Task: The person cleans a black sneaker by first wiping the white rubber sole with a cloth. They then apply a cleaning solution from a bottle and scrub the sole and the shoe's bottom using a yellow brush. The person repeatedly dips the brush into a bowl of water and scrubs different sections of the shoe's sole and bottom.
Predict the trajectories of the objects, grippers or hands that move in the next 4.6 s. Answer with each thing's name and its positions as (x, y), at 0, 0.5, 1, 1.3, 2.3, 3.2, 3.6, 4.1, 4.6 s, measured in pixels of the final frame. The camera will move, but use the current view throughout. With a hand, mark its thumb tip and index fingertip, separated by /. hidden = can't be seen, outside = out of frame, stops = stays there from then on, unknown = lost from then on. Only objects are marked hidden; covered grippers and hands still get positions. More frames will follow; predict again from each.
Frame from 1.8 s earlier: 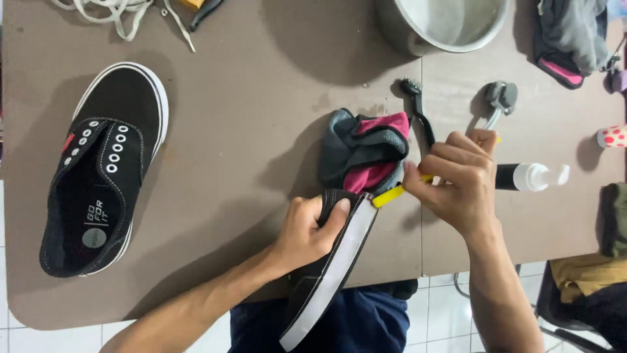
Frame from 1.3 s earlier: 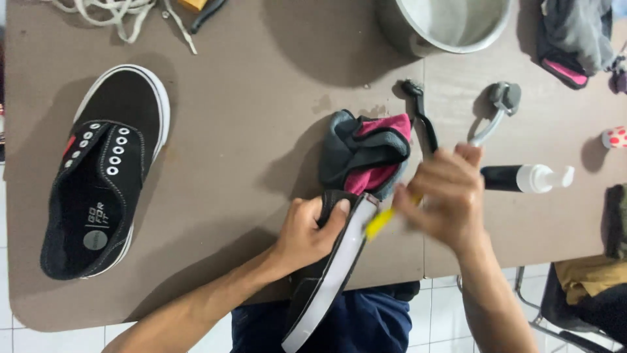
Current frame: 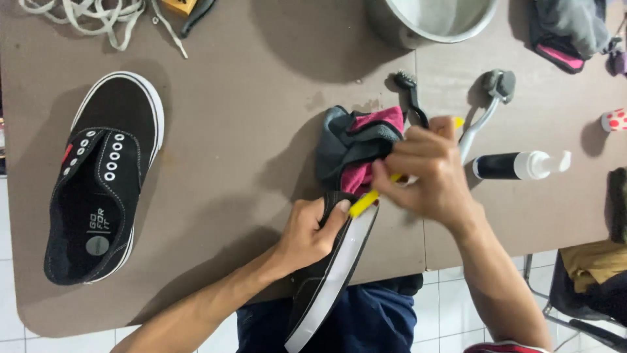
yellow brush: (404, 173) (401, 202) (414, 186) (416, 181) (412, 175) (413, 173) (398, 195) (418, 173) (423, 175)
right hand: (377, 164)/(404, 187) (376, 185)/(405, 209) (382, 176)/(410, 202) (387, 170)/(413, 196) (386, 169)/(411, 194) (384, 166)/(411, 191) (373, 182)/(399, 205) (392, 171)/(412, 196) (401, 170)/(417, 195)

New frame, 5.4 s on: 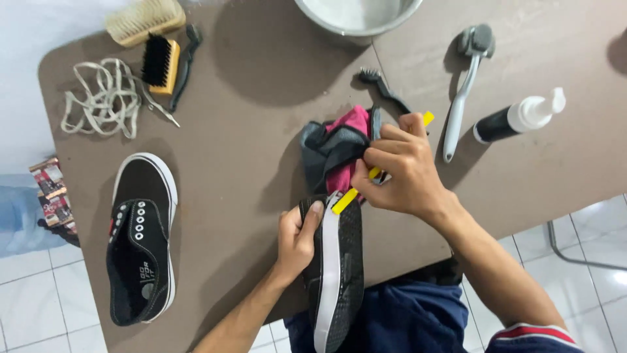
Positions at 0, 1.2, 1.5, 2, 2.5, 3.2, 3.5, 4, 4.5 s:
yellow brush: (380, 167) (369, 156) (358, 170) (352, 168) (363, 152) (355, 170) (347, 181) (356, 173) (357, 144)
left hand: (316, 200)/(313, 234) (307, 190)/(309, 218) (307, 191)/(309, 221) (310, 200)/(314, 231) (305, 196)/(307, 228) (313, 204)/(314, 235) (312, 202)/(316, 234) (313, 204)/(316, 235) (296, 193)/(297, 224)
right hand: (356, 170)/(374, 182) (343, 152)/(366, 170) (336, 165)/(358, 183) (320, 181)/(348, 189) (329, 168)/(355, 177) (329, 176)/(356, 185) (321, 189)/(349, 192) (329, 177)/(356, 186) (325, 154)/(348, 164)

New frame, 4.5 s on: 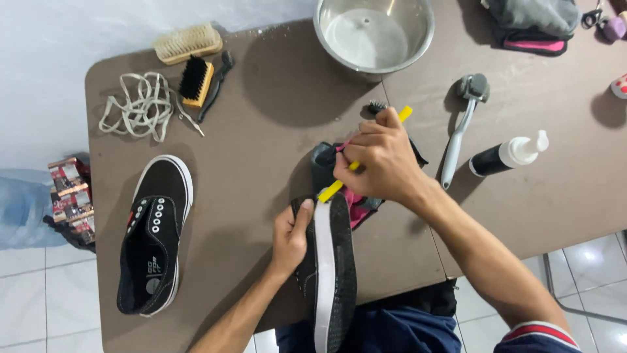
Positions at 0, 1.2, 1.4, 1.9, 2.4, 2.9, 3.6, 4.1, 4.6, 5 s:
black sneaker with white sole: (326, 271) (304, 245) (303, 250) (300, 249) (302, 249) (299, 252) (295, 250) (296, 252) (295, 249) (298, 246)
yellow brush: (362, 158) (327, 154) (326, 142) (330, 123) (326, 121) (319, 161) (341, 141) (338, 156) (329, 174) (348, 130)
left hand: (303, 201)/(302, 230) (292, 169)/(300, 191) (289, 169)/(298, 193) (289, 175)/(297, 201) (288, 177)/(295, 202) (288, 175)/(293, 204) stops
right hand: (333, 164)/(354, 175) (307, 152)/(327, 157) (302, 149)/(326, 156) (307, 133)/(328, 143) (300, 138)/(325, 144) (298, 170)/(322, 172) (307, 165)/(333, 169) (308, 164)/(332, 176) (304, 183)/(327, 187) (314, 161)/(335, 166)

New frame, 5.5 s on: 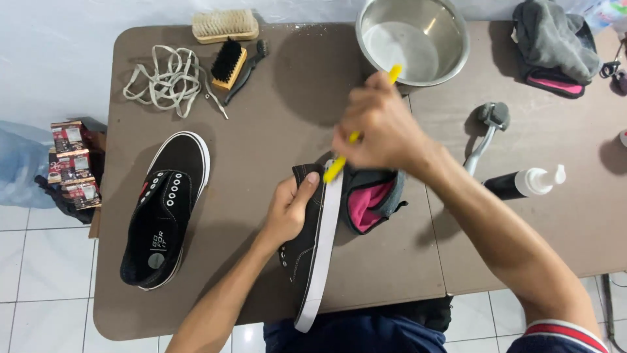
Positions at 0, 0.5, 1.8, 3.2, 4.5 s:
yellow brush: (362, 127) (354, 139) (379, 161) (371, 212) (422, 207)
dark grey and pink cloth: (372, 195) (372, 195) (372, 195) (333, 172) (369, 176)
left hand: (310, 171)/(311, 200) (312, 175)/(313, 204) (312, 175)/(309, 203) (320, 173)/(316, 208) (328, 188)/(316, 223)
right hand: (331, 137)/(354, 144) (327, 143)/(352, 154) (354, 150)/(375, 170) (347, 188)/(357, 207) (380, 199)/(371, 190)

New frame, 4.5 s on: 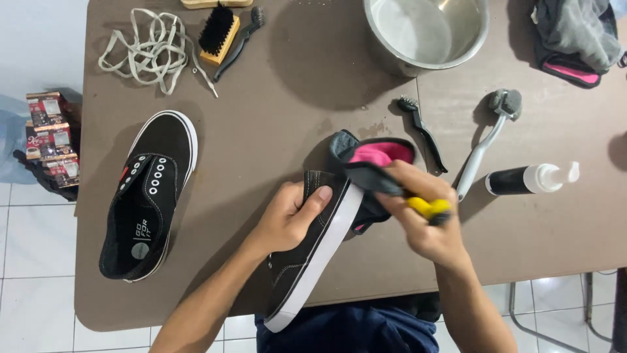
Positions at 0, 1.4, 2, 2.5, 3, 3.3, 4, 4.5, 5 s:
black sneaker with white sole: (308, 249) (310, 232) (323, 235) (314, 217) (310, 212) (308, 213) (294, 211) (286, 211) (312, 198)
yellow brush: (427, 208) (428, 207) (431, 174) (420, 184) (394, 201) (380, 208) (375, 209) (349, 224) (370, 222)
dark grey and pink cloth: (372, 173) (368, 176) (377, 168) (384, 167) (373, 165) (363, 171) stops
left hand: (326, 182)/(311, 220) (332, 170)/(324, 184) (341, 192)/(335, 182) (321, 178)/(328, 158) (306, 179)/(318, 163) (304, 194)/(314, 169) (281, 193)/(297, 154) (254, 169)/(272, 155) (299, 151)/(315, 161)
right hand: (382, 197)/(372, 186) (388, 182)/(380, 170) (404, 151)/(405, 162) (401, 175)/(419, 151) (400, 183)/(399, 161) (382, 194)/(363, 189) (362, 191)/(357, 190) (326, 215)/(305, 218) (341, 213)/(331, 217)

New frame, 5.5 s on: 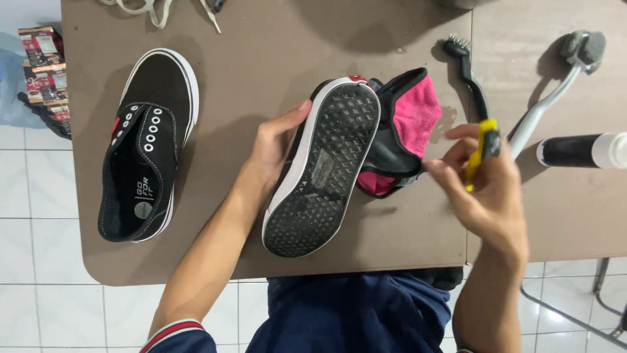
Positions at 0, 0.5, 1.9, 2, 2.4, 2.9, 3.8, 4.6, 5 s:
black sneaker with white sole: (321, 167) (318, 163) (289, 151) (291, 151) (292, 148) (293, 146) (312, 156) (310, 165) (311, 171)
yellow brush: (480, 155) (442, 135) (426, 131) (425, 131) stops
left hand: (311, 108)/(334, 108) (316, 110)/(329, 93) (265, 80)/(321, 81) (265, 80)/(321, 79) (263, 78)/(318, 76) (252, 77)/(312, 73) (276, 124)/(306, 102) (270, 144)/(302, 125) (269, 164)/(308, 140)
right hand: (432, 162)/(447, 142) (442, 140)/(449, 121) (435, 152)/(438, 118) (435, 154)/(437, 119) (437, 156)/(437, 123) (416, 174)/(413, 170) (353, 209)/(344, 209) (345, 214)/(340, 216) (346, 214)/(340, 218)

